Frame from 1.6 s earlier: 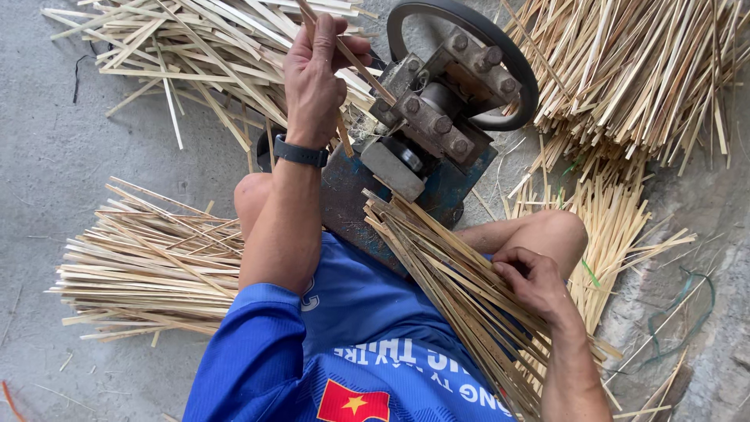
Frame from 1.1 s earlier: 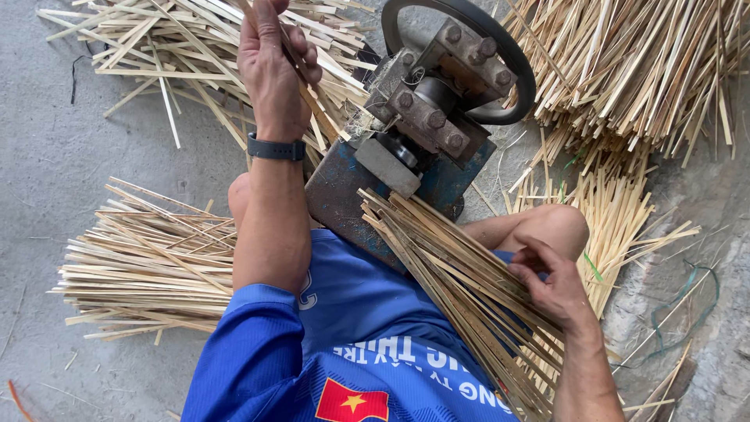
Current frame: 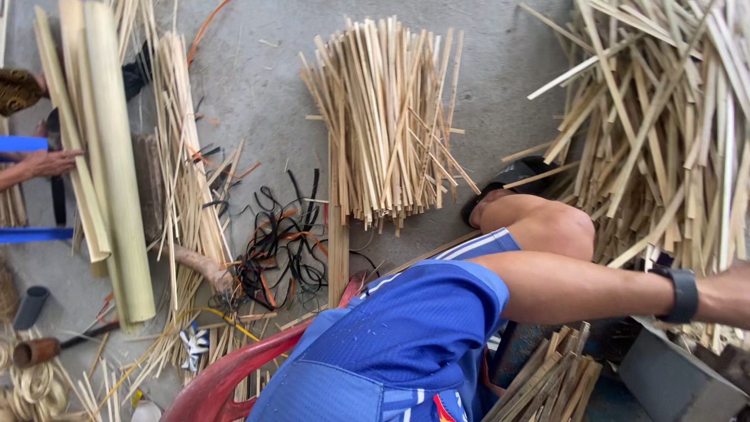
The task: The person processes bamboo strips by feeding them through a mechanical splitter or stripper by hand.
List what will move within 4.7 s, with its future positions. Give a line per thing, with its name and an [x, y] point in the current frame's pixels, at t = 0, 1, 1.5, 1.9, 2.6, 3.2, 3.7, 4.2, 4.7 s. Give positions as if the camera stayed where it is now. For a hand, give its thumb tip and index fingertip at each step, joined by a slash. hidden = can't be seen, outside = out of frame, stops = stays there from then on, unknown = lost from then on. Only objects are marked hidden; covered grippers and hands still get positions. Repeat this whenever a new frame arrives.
bamboo strip: hidden hidden outside [667, 406] hidden hidden hidden hidden hidden
right hand: [574, 393]/[579, 390] [593, 411]/[602, 404] outside outside outside outside outside outside outside

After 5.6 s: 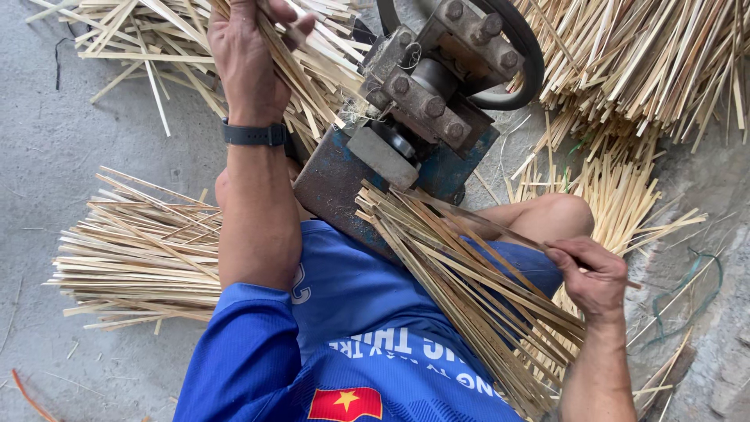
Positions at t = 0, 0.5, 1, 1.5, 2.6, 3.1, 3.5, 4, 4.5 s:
bundle of split bamboo strips: [272, 41] [281, 26] [284, 24] [283, 21] [265, 18] outside [247, 13] [275, 7] [287, 17]
bamboo strip: [521, 240] [542, 213] [535, 224] [473, 160] hidden hidden hidden hidden hidden
bamboo strip: hidden hidden hidden hidden [514, 208] [361, 39] hidden hidden hidden
bamboo strip: hidden hidden hidden hidden hidden hidden [521, 223] [500, 182] [331, 27]
left hand: outside outside outside outside outside/[296, 0] outside outside outside outside/[322, 10]
right hand: [548, 251]/[551, 244] [555, 224]/[557, 216] [540, 230]/[540, 228] [515, 210]/[523, 195] [514, 210]/[515, 199] [477, 242]/[478, 236] [537, 240]/[535, 236] [502, 174]/[500, 165] [497, 261]/[496, 253]

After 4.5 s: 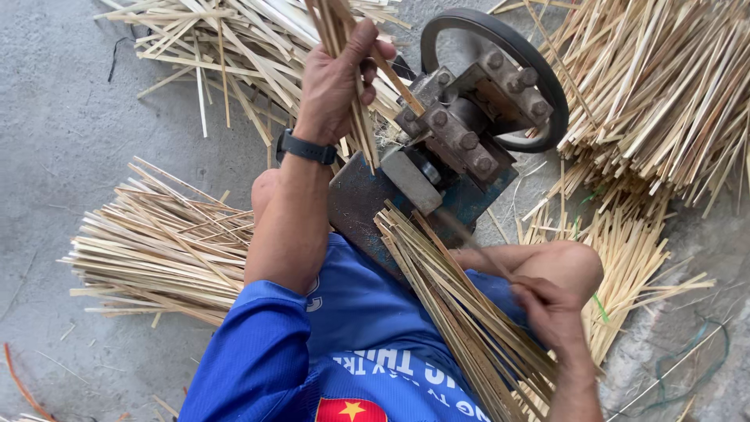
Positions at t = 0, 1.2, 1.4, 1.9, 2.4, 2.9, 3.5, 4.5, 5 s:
bundle of split bamboo strips: [343, 53] [307, 48] [300, 45] [329, 55] [337, 59] [318, 51] [310, 42] [335, 55] [294, 38]
bamboo strip: hidden [504, 294] [518, 296] [508, 223] [371, 63] hidden hidden hidden hidden
bamboo strip: hidden hidden hidden hidden [540, 276] [518, 229] hidden hidden hidden
bamboo strip: hidden hidden hidden hidden hidden hidden hidden [497, 299] [556, 258]
left hand: [364, 32]/[374, 48] [322, 33]/[334, 46] [297, 18]/[319, 30] [351, 35]/[353, 38] [353, 30]/[360, 39] [343, 38]/[343, 31] [326, 12]/[329, 6] [360, 34]/[361, 37] [312, 18]/[324, 36]
right hand: [510, 295]/[510, 287] [511, 301]/[506, 293] [520, 297]/[522, 290] [518, 247]/[524, 234] [551, 295]/[553, 284] [536, 258]/[547, 241] [514, 299]/[517, 288] [490, 299]/[491, 292] [532, 241]/[543, 239]

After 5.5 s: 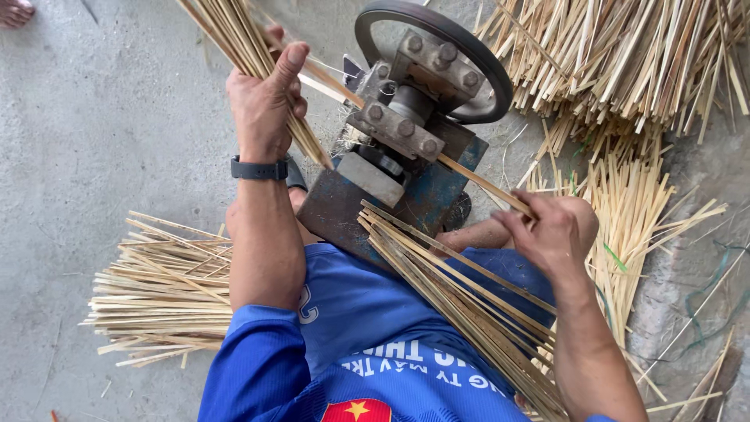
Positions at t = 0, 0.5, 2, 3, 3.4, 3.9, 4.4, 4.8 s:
bundle of split bamboo strips: [258, 61] [223, 57] [223, 57] [249, 65] [265, 60] [278, 63] [227, 56] [258, 66]
bamboo strip: hidden hidden hidden [571, 236] [453, 160] [303, 63] hidden hidden
bamboo strip: hidden hidden hidden hidden hidden [511, 272] [587, 288] [537, 222]
left hand: [297, 50]/[279, 33] [233, 28]/[247, 35] [226, 36]/[243, 42] [246, 31]/[261, 38] [296, 43]/[286, 31] [291, 41]/[298, 38] [216, 26]/[239, 31] [289, 49]/[274, 33]
right hand: [498, 213]/[514, 191] [576, 261]/[573, 255] [551, 256]/[546, 251] [568, 242]/[568, 236] [502, 211]/[517, 189] [524, 278]/[515, 272] [591, 291]/[592, 293] [531, 214]/[529, 212]

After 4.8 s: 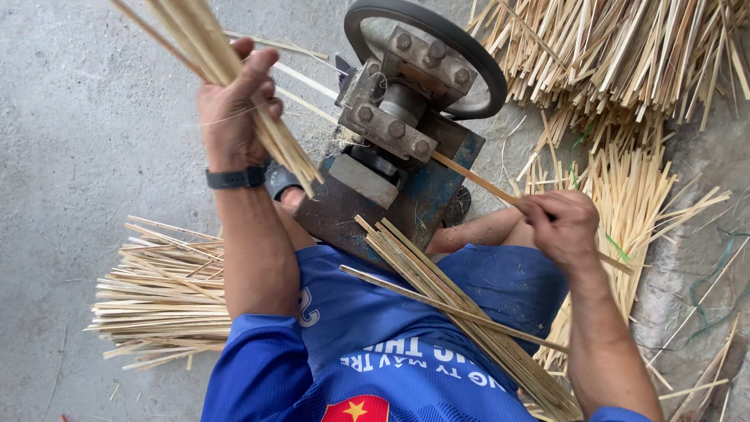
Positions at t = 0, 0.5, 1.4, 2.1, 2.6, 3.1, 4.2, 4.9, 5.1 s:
bundle of split bamboo strips: [232, 76] [264, 75] [240, 74] [248, 74] [162, 82] [244, 72] [245, 71] [233, 77] [211, 93]
bamboo strip: [527, 209] [280, 62] hidden hidden hidden hidden hidden hidden hidden
bamboo strip: [455, 309] [467, 306] [518, 205] [279, 64] hidden hidden hidden hidden hidden
bamboo strip: hidden hidden hidden [534, 250] [452, 171] [281, 68] hidden hidden hidden
bamboo strip: hidden hidden hidden [465, 289] [465, 289] [505, 261] hidden hidden hidden
bamboo strip: hidden hidden hidden hidden hidden hidden [478, 254] [434, 164] [287, 112]
bamboo strip: hidden hidden hidden hidden hidden hidden hidden [470, 246] [475, 263]
left hand: [261, 57]/[246, 42] [284, 54]/[284, 46] [273, 64]/[255, 45] [254, 44]/[253, 35] [171, 54]/[171, 51] [256, 42]/[255, 31] [254, 48]/[252, 35] [273, 75]/[271, 67] [240, 82]/[239, 78]
right hand: [520, 201]/[518, 200] [469, 317]/[470, 304] [497, 205]/[505, 196] [529, 253]/[527, 243] [459, 195]/[460, 170] [513, 275]/[507, 268] [468, 256]/[469, 244] [485, 196]/[498, 173] [457, 271]/[465, 264]

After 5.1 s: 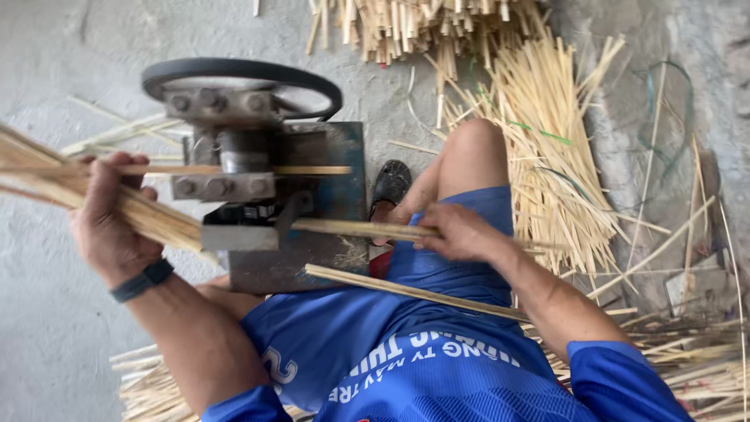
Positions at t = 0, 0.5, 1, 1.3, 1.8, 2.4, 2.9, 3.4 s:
bundle of split bamboo strips: [82, 188] [66, 173] [130, 149] [118, 153] [109, 157] [98, 153] [114, 150] [99, 156]
bamboo strip: [428, 233] [489, 181] [227, 143] hidden hidden hidden hidden hidden
bamboo strip: hidden [429, 236] [418, 232] [476, 194] [363, 146] hidden hidden hidden
bamboo strip: hidden [441, 295] [441, 295] [441, 295] [441, 295] [464, 186] [361, 145] hidden
bamboo strip: hidden hidden hidden hidden hidden [427, 278] [427, 278] [466, 192]
left hand: [106, 164]/[109, 159] [66, 151]/[80, 146] [148, 126]/[126, 111] [102, 125]/[105, 110] [122, 127]/[113, 118] [76, 124]/[80, 108] [116, 123]/[107, 110] [72, 126]/[80, 112]
right hand: [418, 246]/[424, 236] [487, 180]/[486, 171] [447, 220]/[449, 208] [499, 196]/[494, 189] [446, 161]/[448, 134] [486, 191]/[482, 186] [427, 154]/[426, 146] [483, 200]/[475, 198]

